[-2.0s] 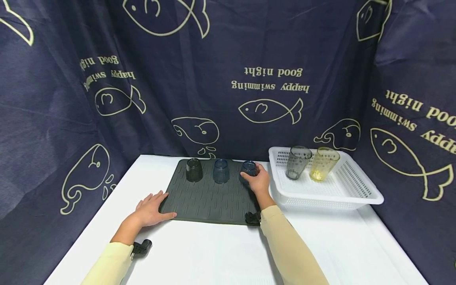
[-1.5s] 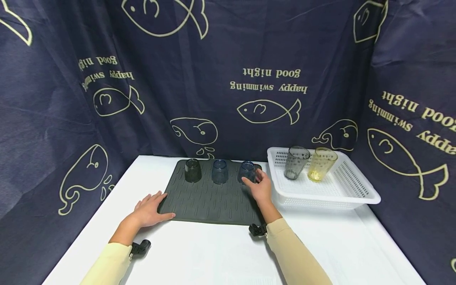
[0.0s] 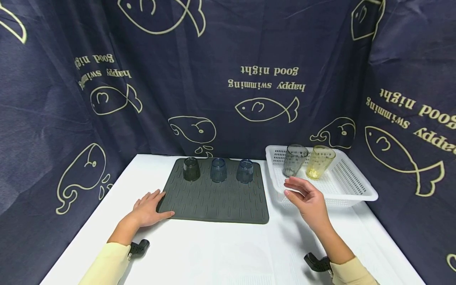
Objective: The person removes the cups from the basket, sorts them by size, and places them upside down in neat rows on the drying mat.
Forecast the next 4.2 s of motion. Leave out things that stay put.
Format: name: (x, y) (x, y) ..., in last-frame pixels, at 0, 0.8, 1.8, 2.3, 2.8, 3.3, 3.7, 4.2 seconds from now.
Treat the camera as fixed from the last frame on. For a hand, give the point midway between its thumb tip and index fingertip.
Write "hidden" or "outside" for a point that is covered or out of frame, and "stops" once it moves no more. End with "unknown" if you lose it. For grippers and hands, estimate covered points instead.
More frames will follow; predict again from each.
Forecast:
right hand: (288, 186) (318, 167) (327, 151) (328, 150) (328, 151) (329, 152) stops

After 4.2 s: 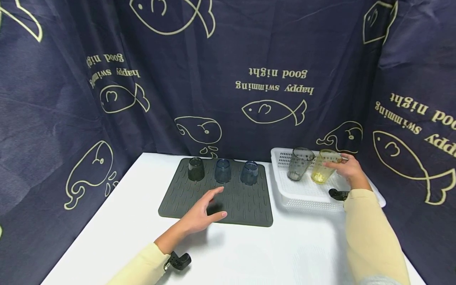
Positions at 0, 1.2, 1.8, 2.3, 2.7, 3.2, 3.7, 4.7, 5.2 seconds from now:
tall yellow translucent cup: (325, 166) (326, 165) (330, 163) (326, 165) (316, 169) (300, 179) (285, 192) (266, 204) (267, 205)
left hand: (225, 201) (236, 203) (242, 196) (242, 191) (240, 190) (244, 191) (251, 195) (258, 202) (252, 202)
right hand: (336, 159) (334, 158) (339, 152) (332, 153) (319, 157) (301, 171) (281, 187) (262, 207) (265, 205)

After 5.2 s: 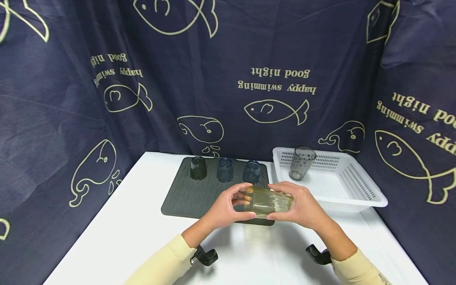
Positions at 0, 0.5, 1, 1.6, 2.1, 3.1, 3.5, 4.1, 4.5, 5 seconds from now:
tall yellow translucent cup: (269, 203) (267, 202) (262, 204) (258, 204) (252, 199) (240, 188) (236, 185) (231, 177) (225, 173) (220, 176)
left hand: (254, 200) (247, 200) (242, 202) (239, 200) (227, 198) (184, 197) (178, 200) (174, 202) stops
right hand: (268, 204) (276, 202) (275, 205) (273, 206) (265, 201) (253, 189) (249, 183) (243, 175) (236, 171) (226, 169)

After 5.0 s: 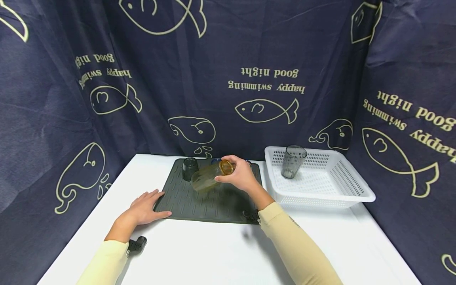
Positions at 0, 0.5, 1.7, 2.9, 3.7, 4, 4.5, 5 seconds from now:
tall yellow translucent cup: (212, 177) (205, 179) (199, 183) stops
right hand: (218, 169) (211, 169) (196, 172) stops

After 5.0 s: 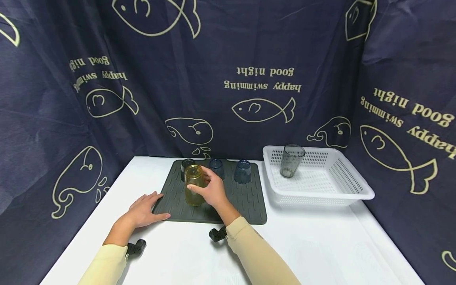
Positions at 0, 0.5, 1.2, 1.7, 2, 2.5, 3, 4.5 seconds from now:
left hand: (164, 207) (164, 207) (164, 206) (164, 206) (164, 206) (164, 206) (164, 206) (174, 206)
right hand: (193, 176) (201, 183) (232, 194) (260, 189) (280, 180) (299, 159) (302, 149) (301, 149)

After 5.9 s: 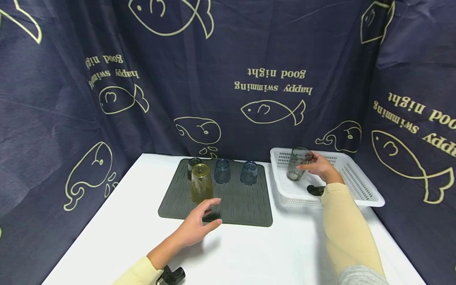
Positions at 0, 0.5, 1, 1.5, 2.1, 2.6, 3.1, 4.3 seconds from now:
tall gray translucent cup: (299, 164) (299, 164) (301, 165) (301, 166) (297, 169) (290, 174) (277, 185) (264, 197)
left hand: (222, 211) (229, 207) (235, 200) (243, 192) (248, 187) (254, 187) (255, 188) (260, 194)
right hand: (305, 160) (303, 161) (304, 161) (303, 163) (298, 165) (292, 172) (277, 186) (268, 199)

